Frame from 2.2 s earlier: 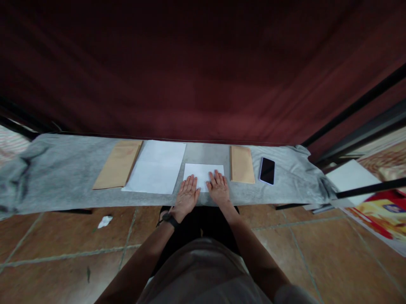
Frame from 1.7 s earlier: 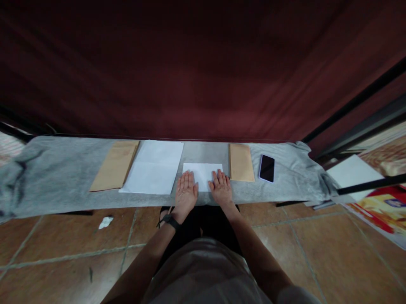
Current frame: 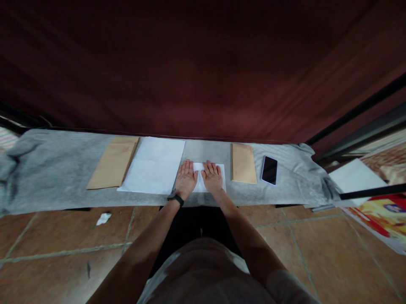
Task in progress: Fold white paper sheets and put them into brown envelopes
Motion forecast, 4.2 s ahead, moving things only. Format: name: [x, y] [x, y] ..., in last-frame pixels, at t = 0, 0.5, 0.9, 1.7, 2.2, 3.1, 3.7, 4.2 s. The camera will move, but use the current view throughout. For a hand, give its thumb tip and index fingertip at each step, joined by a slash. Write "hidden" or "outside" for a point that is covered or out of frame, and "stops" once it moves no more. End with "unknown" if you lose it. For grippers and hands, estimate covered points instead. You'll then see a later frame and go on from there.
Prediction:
left hand: [196, 173]/[191, 163] [196, 173]/[191, 163] [197, 174]/[193, 164] [196, 187]/[192, 175] [193, 189]/[189, 177] [191, 195]/[187, 183] [204, 202]/[204, 188] [204, 203]/[205, 188]
right hand: [202, 172]/[204, 164] [210, 176]/[214, 167] [211, 177]/[216, 167] [211, 177]/[216, 168] [203, 190]/[205, 178] [216, 196]/[220, 184] [223, 188]/[224, 181] [224, 183]/[226, 182]

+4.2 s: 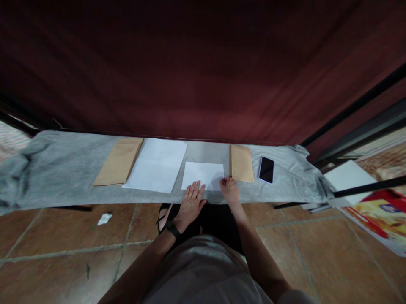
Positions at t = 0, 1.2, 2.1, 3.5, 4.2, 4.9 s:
left hand: [204, 200]/[205, 186] [202, 203]/[205, 186] [205, 205]/[212, 192] [200, 189]/[203, 181] [191, 191]/[195, 188] [193, 175]/[192, 175]
right hand: [223, 181]/[225, 180] [220, 178]/[218, 178] [213, 194]/[206, 189] [214, 194]/[208, 188] [216, 193]/[210, 188] [216, 179]/[217, 178]

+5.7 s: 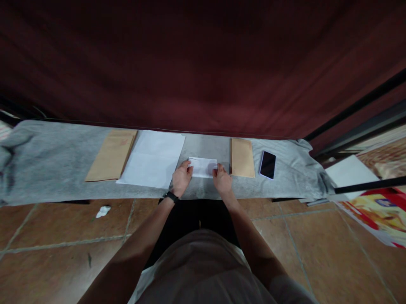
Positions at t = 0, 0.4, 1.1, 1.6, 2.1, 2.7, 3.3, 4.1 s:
left hand: [191, 168]/[190, 163] [191, 166]/[190, 161] [192, 166]/[191, 161] [205, 173]/[204, 164] [201, 173]/[198, 162] [201, 174]/[200, 163] [209, 171]/[209, 162] [199, 170]/[194, 159]
right hand: [215, 171]/[218, 166] [215, 168]/[218, 165] [206, 173]/[209, 163] [208, 174]/[209, 164] [213, 173]/[216, 163] [205, 173]/[207, 163] [211, 173]/[212, 163] [209, 172]/[213, 163]

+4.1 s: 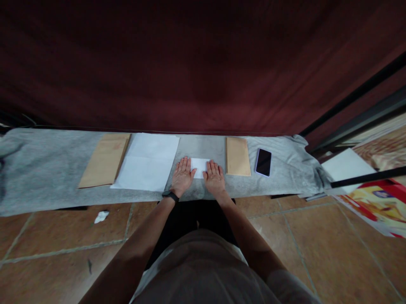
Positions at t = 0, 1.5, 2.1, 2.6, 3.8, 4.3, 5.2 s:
left hand: [194, 170]/[189, 160] [194, 184]/[195, 172] [198, 182]/[198, 172] [207, 173]/[208, 164] [193, 172]/[189, 162] [193, 173]/[188, 162] [188, 174]/[186, 168]
right hand: [205, 173]/[208, 163] [198, 183]/[201, 172] [202, 186]/[206, 174] [202, 185]/[206, 174] [199, 174]/[201, 165] [203, 174]/[208, 163] [207, 175]/[212, 165]

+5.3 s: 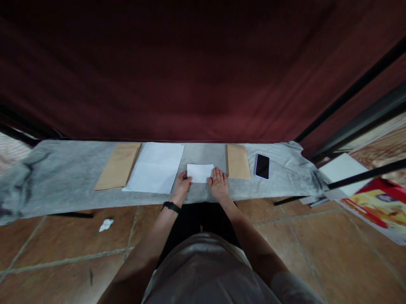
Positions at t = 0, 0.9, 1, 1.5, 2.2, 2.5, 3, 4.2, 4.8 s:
left hand: [193, 177]/[191, 173] [199, 179]/[195, 172] [197, 180]/[192, 170] [191, 179]/[191, 168] [201, 180]/[198, 170] [197, 181]/[193, 171] [197, 181]/[193, 171] [202, 179]/[198, 169] [198, 186]/[196, 175]
right hand: [210, 179]/[214, 170] [209, 174]/[207, 176] [207, 178]/[205, 182] [205, 182]/[204, 175] [206, 185]/[207, 175] [208, 182]/[210, 173] [202, 177]/[204, 168] [209, 178]/[213, 169] [209, 178]/[213, 169]

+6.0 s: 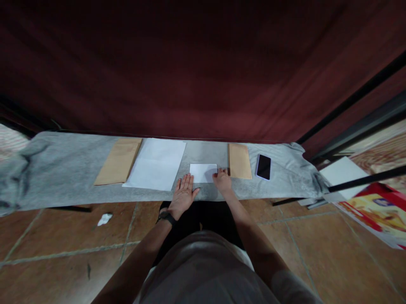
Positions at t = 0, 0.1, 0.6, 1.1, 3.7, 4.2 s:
brown envelope: [118, 161] [118, 161] [118, 161] [119, 161] [184, 179] [187, 184]

